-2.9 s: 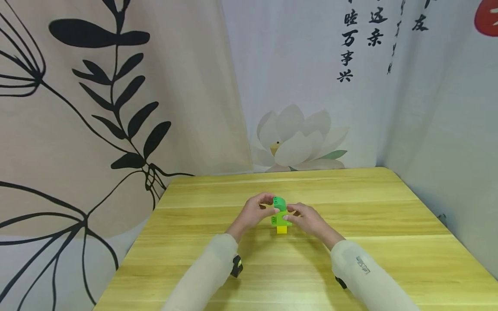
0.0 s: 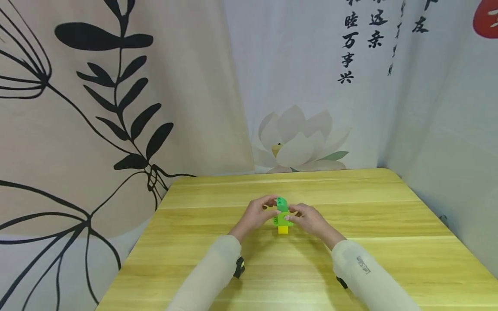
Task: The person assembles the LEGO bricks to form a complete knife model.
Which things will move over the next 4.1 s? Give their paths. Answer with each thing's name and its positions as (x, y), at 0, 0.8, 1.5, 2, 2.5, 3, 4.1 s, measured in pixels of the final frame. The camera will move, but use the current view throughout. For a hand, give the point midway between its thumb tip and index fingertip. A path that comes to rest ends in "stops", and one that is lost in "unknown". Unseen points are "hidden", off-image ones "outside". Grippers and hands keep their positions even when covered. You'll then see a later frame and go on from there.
left hand: (275, 203) (277, 206) (270, 212) (267, 217) (271, 219) (272, 222) (272, 223)
right hand: (281, 212) (281, 212) (285, 215) (288, 218) (286, 220) stops

